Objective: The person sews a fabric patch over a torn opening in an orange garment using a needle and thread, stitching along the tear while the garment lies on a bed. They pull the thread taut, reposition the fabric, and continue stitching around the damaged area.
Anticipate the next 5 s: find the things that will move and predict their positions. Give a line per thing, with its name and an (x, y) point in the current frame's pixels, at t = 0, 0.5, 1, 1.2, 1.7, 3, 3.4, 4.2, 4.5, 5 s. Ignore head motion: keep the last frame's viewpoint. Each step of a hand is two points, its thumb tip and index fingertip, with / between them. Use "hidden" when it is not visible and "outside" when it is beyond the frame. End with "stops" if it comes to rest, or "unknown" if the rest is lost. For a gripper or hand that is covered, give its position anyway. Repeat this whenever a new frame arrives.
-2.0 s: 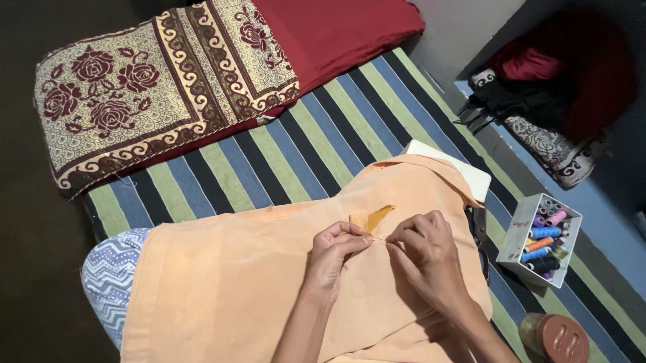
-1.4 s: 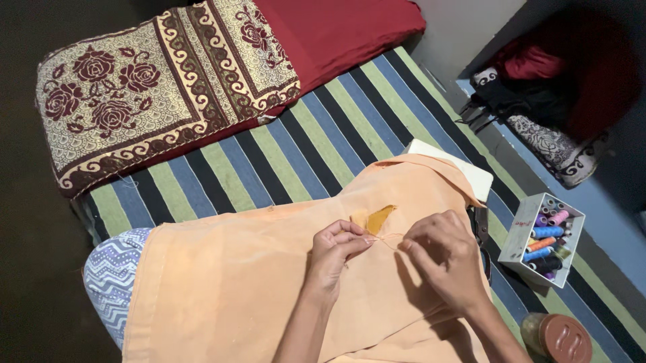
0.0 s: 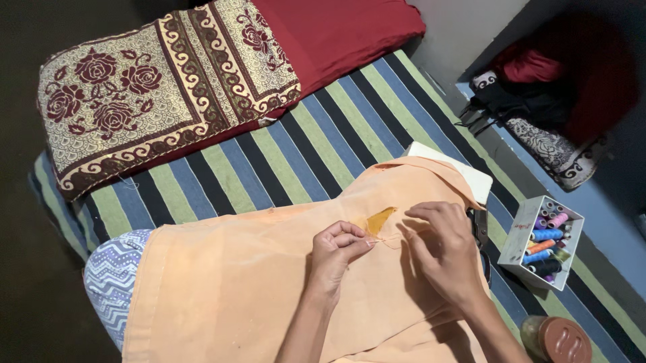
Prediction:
sewing needle with thread: (378, 240) (371, 240) (369, 242) (368, 243) (365, 245) (303, 230) (262, 222) (337, 229) (360, 232) (327, 224)
left hand: (371, 242)/(363, 235) (371, 245)/(363, 231) (352, 245)/(357, 223) (345, 259)/(354, 232) (339, 226)/(358, 232) (290, 217)/(308, 222) (246, 212)/(267, 217) (324, 218)/(343, 226) (349, 223)/(366, 233) (317, 216)/(335, 225)
right hand: (412, 234)/(411, 219) (383, 253)/(377, 239) (358, 259)/(352, 245) (346, 256)/(349, 243) (415, 230)/(413, 224) (437, 218)/(437, 234) (430, 211)/(431, 224) (498, 197)/(465, 178) (499, 202)/(478, 182) (459, 211)/(477, 192)

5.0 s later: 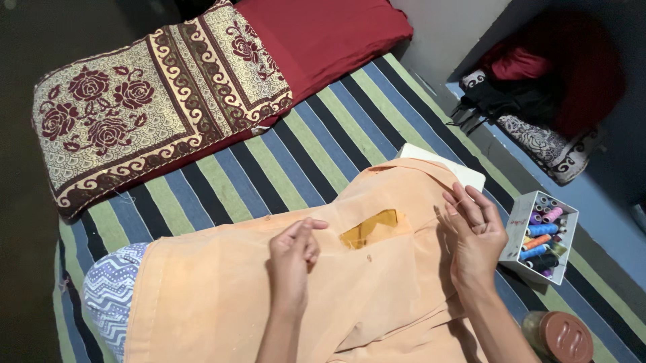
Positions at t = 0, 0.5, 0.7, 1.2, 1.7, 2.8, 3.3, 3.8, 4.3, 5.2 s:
sewing needle with thread: (319, 228) (256, 226) (231, 227) (258, 223) (316, 221) (305, 240) (188, 249) (279, 226) (363, 236) (364, 240)
left hand: (308, 221)/(327, 229) (241, 220)/(265, 225) (218, 221)/(241, 225) (245, 216)/(267, 222) (308, 215)/(325, 219) (307, 242)/(303, 248) (179, 243)/(185, 242) (273, 223)/(277, 226) (354, 243)/(359, 236) (357, 247)/(356, 239)
right hand: (450, 208)/(467, 189) (448, 206)/(440, 196) (443, 207)/(427, 196) (478, 194)/(453, 187) (497, 201)/(484, 184) (499, 200)/(479, 189) (450, 205)/(427, 200) (419, 216)/(403, 213) (416, 223)/(402, 220) (409, 236)/(405, 228)

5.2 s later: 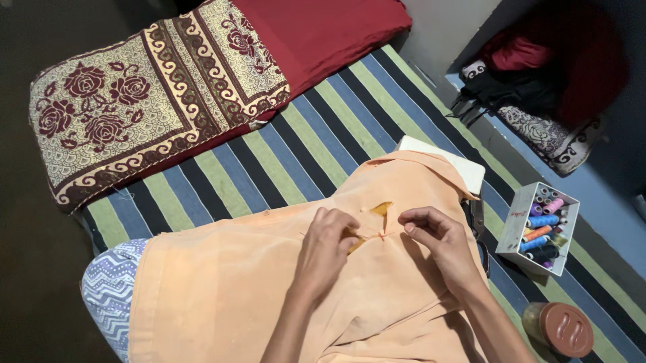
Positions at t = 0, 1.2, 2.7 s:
sewing needle with thread: (361, 234) (356, 242) (251, 233)
left hand: (355, 241)/(353, 233) (348, 242)/(350, 245) (253, 227)/(260, 243)

